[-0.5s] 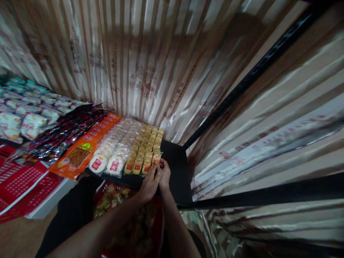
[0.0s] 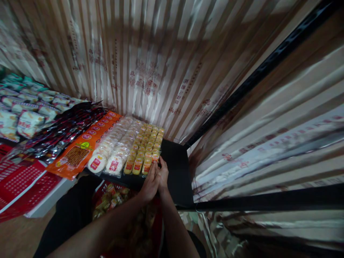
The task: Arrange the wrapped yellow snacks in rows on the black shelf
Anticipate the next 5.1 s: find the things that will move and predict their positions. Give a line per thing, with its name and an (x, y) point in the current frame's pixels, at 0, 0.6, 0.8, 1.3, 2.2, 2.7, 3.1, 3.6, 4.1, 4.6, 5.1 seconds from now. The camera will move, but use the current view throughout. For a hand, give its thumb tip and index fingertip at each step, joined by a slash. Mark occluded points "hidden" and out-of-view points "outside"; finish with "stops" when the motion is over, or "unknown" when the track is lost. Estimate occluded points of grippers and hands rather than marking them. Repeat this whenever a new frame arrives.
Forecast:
yellow wrapped snack with red label: hidden hidden hidden hidden hidden hidden hidden (135, 199) (142, 198) (149, 193) (156, 168)
left hand: (161, 174)/(157, 164) (160, 174)/(157, 165) (160, 176)/(158, 167) (127, 216)/(133, 212) (111, 211)/(109, 203) (115, 199)/(113, 199) (120, 194)/(121, 193) (126, 204)/(126, 197) (132, 199)/(136, 207) (143, 204)/(144, 200) (148, 191)/(154, 179)
right hand: (156, 163)/(158, 156) (154, 165)/(157, 160) (155, 166)/(158, 160) (146, 202)/(144, 196) (107, 240)/(107, 225) (123, 226)/(122, 216) (135, 219)/(135, 212) (144, 211)/(142, 199) (145, 210)/(143, 202) (148, 206)/(147, 202) (158, 173)/(160, 167)

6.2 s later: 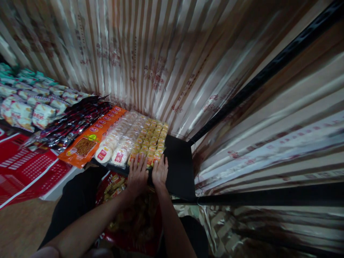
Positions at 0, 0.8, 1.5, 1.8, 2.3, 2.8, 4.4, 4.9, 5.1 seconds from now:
yellow wrapped snack with red label: hidden hidden hidden (132, 204) (140, 204) (151, 196) (154, 166) stops
left hand: (146, 170)/(147, 158) (148, 171)/(148, 159) (126, 218)/(126, 207) (124, 207)/(130, 197) (133, 198)/(136, 187) (148, 192)/(155, 180) unknown
right hand: (157, 161)/(162, 154) (155, 160)/(165, 155) (134, 201)/(132, 197) (140, 204)/(139, 198) unknown

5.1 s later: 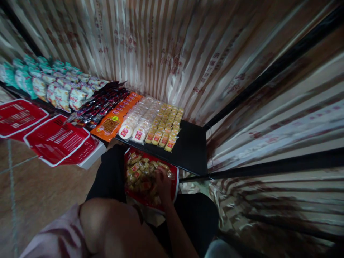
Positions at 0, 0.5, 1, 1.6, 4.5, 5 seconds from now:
yellow wrapped snack with red label: hidden hidden hidden (151, 180) (184, 116) (184, 116)
right hand: (158, 172)/(157, 169) (144, 186)/(145, 178) (148, 189)/(145, 180) (161, 179)/(158, 174) unknown

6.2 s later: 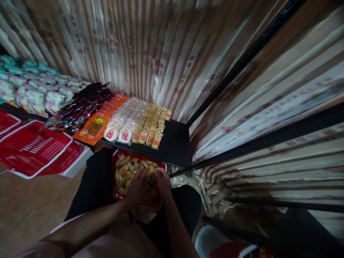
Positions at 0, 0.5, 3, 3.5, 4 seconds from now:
yellow wrapped snack with red label: (149, 172) (153, 166) (171, 115) (169, 117) (169, 117)
left hand: (145, 183)/(147, 171) (147, 174)/(151, 165) unknown
right hand: (155, 171)/(155, 171) (160, 168)/(160, 167) (170, 126)/(169, 123) unknown

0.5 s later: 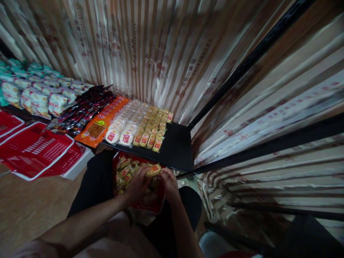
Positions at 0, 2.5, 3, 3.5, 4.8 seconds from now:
yellow wrapped snack with red label: (154, 171) (173, 118) (170, 120) stops
right hand: (161, 171)/(161, 170) (171, 128)/(170, 126) unknown

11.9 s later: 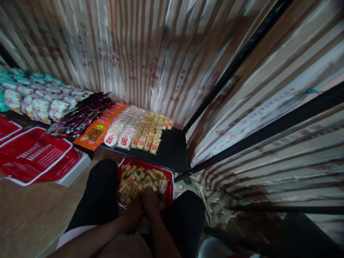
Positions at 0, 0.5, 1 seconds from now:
yellow wrapped snack with red label: hidden (150, 178) (153, 169)
right hand: (145, 193)/(145, 191) (152, 182)/(149, 180) (154, 175)/(152, 172)

